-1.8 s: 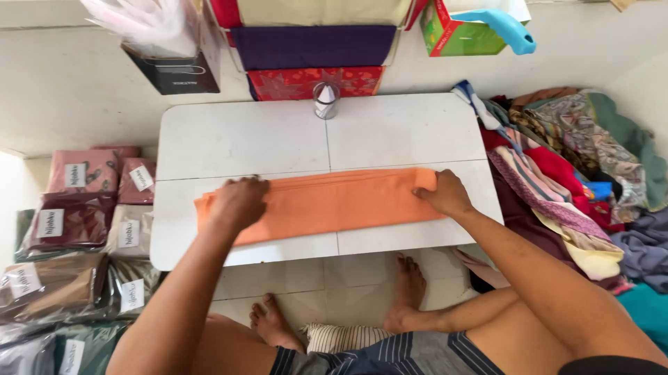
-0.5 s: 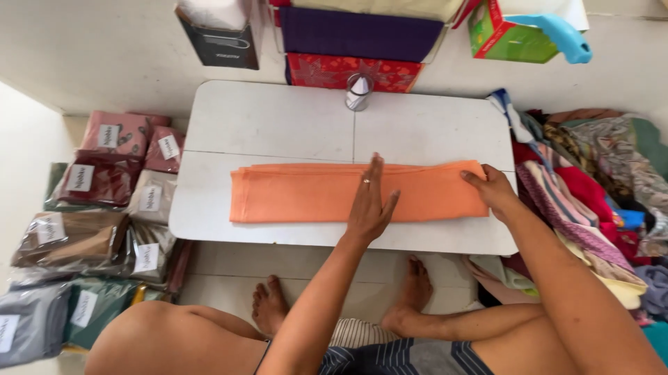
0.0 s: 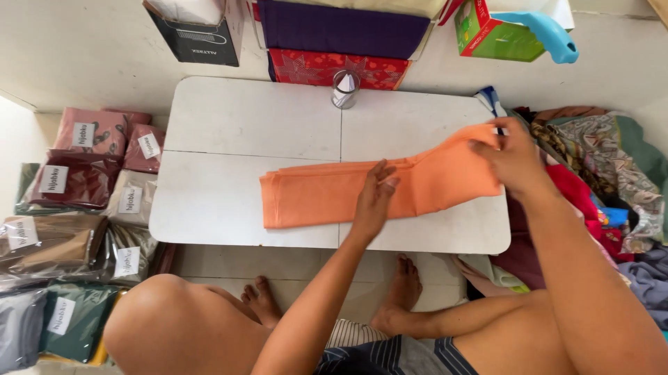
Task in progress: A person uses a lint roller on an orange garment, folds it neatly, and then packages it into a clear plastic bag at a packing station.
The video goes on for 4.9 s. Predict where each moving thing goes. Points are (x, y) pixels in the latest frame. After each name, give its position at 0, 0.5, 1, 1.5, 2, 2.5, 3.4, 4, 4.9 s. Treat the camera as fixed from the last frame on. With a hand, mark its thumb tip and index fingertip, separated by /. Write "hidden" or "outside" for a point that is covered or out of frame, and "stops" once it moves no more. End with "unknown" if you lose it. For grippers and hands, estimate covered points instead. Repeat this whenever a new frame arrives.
orange garment: (388, 187) (334, 190) (323, 191) stops
blue lint roller: (532, 27) (532, 27) (532, 27) (532, 27) (532, 27) outside (367, 168) (367, 170) (391, 190)
left hand: (389, 182)/(384, 160) (319, 181)/(309, 188) (262, 188)/(259, 174) (316, 209)/(308, 178) (284, 208)/(292, 179) (299, 198)/(305, 180) (277, 218)/(279, 179) stops
right hand: (474, 143)/(488, 124) (359, 148)/(359, 129) (357, 162)/(363, 141) (337, 211)/(338, 175) (374, 105)/(383, 80) (549, 29)/outside (389, 168)/(377, 160) (390, 174)/(377, 163) (418, 197)/(402, 183)

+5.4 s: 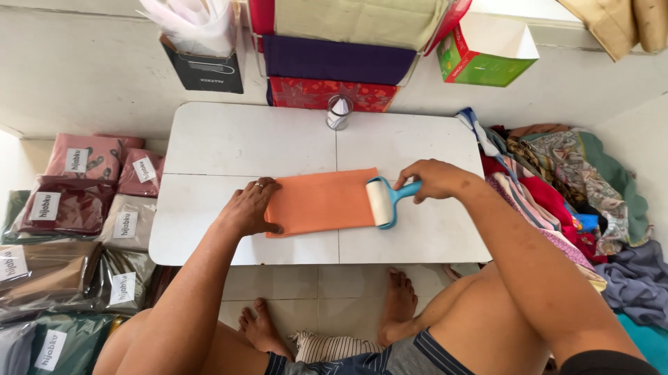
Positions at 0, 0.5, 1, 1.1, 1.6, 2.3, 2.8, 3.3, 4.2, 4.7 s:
blue lint roller: (389, 199) (320, 208) (274, 214) (283, 211) (299, 189) (343, 189) (414, 134) (505, 50) (505, 61) (505, 61)
left hand: (277, 233)/(277, 190) (275, 236)/(273, 190) (251, 227)/(258, 184) (245, 216)/(251, 179) (242, 190)/(250, 167) (271, 215)/(276, 198) (271, 186)/(272, 171) (289, 202)/(294, 179) (280, 197)/(288, 178) (290, 234)/(278, 225)
right hand: (417, 202)/(399, 190) (339, 207)/(324, 199) (296, 217)/(278, 208) (301, 209)/(284, 200) (315, 187)/(300, 181) (370, 192)/(350, 178) (442, 143)/(431, 122) (519, 65)/(530, 51) (365, 185)/(364, 174) (371, 212)/(369, 203)

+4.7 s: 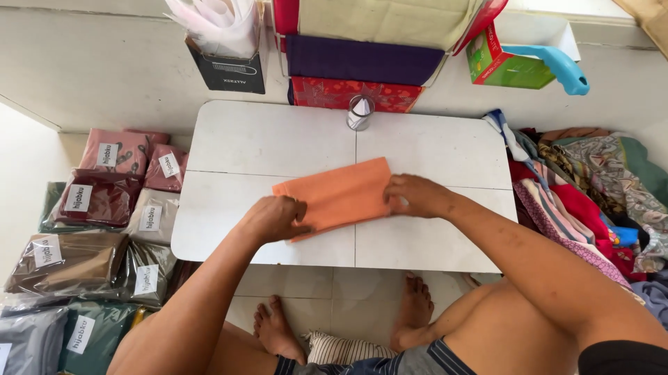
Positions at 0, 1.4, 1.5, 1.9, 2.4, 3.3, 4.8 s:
blue lint roller: (543, 58) (535, 48) (542, 43) (389, 193) (370, 168) (376, 191) (294, 218)
left hand: (306, 233)/(296, 222) (308, 218)/(310, 193) (310, 222)/(310, 190) (312, 228)/(311, 193) (307, 231)/(310, 194) (310, 230)/(309, 194) (267, 212)/(270, 188)
right hand: (389, 213)/(388, 204) (543, 59)/(567, 40) (559, 55)/(578, 29) (413, 200)/(408, 182) (389, 185)/(383, 167) (392, 200)/(393, 187) (319, 216)/(300, 207)

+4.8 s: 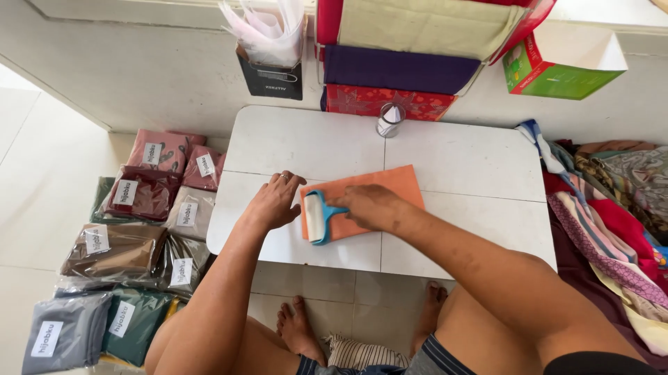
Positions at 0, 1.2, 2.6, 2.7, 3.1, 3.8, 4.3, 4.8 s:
blue lint roller: (324, 215) (321, 196) (436, 183) (428, 183) (418, 217) (319, 223) (618, 25) (580, 72)
left hand: (297, 208)/(301, 186) (303, 203)/(305, 182) (318, 227)/(321, 201) (318, 227)/(322, 200) (318, 232)/(320, 202) (290, 208)/(305, 184) (333, 201)/(333, 173) (360, 214)/(361, 180)
right hand: (348, 214)/(330, 205) (344, 193)/(323, 183) (459, 186)/(448, 177) (447, 190)/(448, 180) (433, 218)/(431, 213) (341, 221)/(325, 219) (602, 89)/(648, 38) (578, 65)/(658, 26)

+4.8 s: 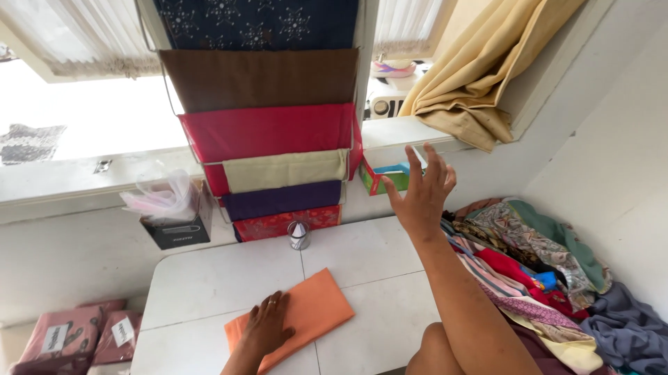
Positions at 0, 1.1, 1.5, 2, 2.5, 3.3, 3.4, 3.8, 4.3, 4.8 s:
orange garment: (295, 316) (284, 333) (314, 322) (293, 327) (288, 333) (296, 333) stops
blue lint roller: (392, 170) (392, 170) (392, 170) (392, 170) (392, 170) (392, 170) (392, 170) (393, 170) (316, 323) (304, 324)
left hand: (292, 331)/(285, 296) (307, 306)/(290, 288) (326, 303)/(312, 285) (251, 310)/(280, 303) (279, 328)/(266, 305) (296, 332)/(272, 312) (289, 325)/(267, 296) (285, 350)/(273, 312) (288, 364)/(272, 323) (290, 366)/(270, 321)
right hand: (384, 176)/(407, 150) (319, 300)/(323, 298) (341, 279)/(343, 274) (283, 318)/(277, 310) (284, 327)/(280, 309) (295, 325)/(287, 285) (322, 246)/(333, 222) (401, 177)/(411, 156) (336, 330)/(326, 312) (314, 330)/(316, 311)

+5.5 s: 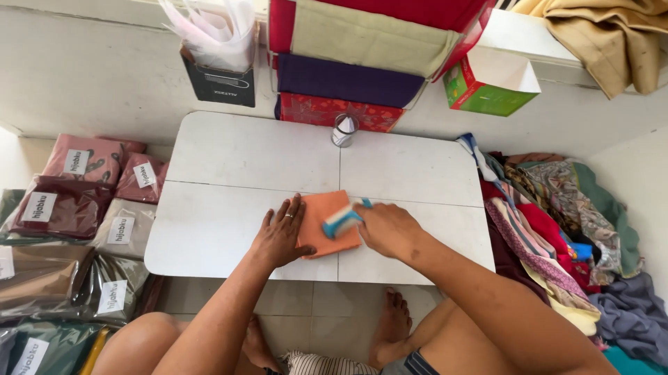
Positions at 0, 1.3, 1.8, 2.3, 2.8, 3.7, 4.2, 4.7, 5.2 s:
orange garment: (326, 223) (326, 223) (326, 223) (326, 223) (326, 223) (335, 228) (330, 216) (339, 220) (339, 220)
blue lint roller: (348, 219) (313, 219) (304, 204) (362, 231) (553, 51) (532, 89) (532, 89) (532, 89) (524, 61)
left hand: (315, 251)/(302, 206) (282, 231)/(273, 199) (270, 222)/(272, 192) (309, 235)/(309, 213) (317, 227)/(312, 188) (327, 223)/(332, 202) (340, 273)/(332, 245) (332, 233)/(322, 210) (339, 247)/(313, 203)
right hand: (363, 225)/(356, 210) (339, 213)/(318, 208) (328, 202)/(310, 196) (378, 235)/(376, 229) (542, 101)/(563, 70) (354, 215)/(351, 200) (366, 258)/(363, 239) (483, 98)/(518, 82) (542, 102)/(558, 67)

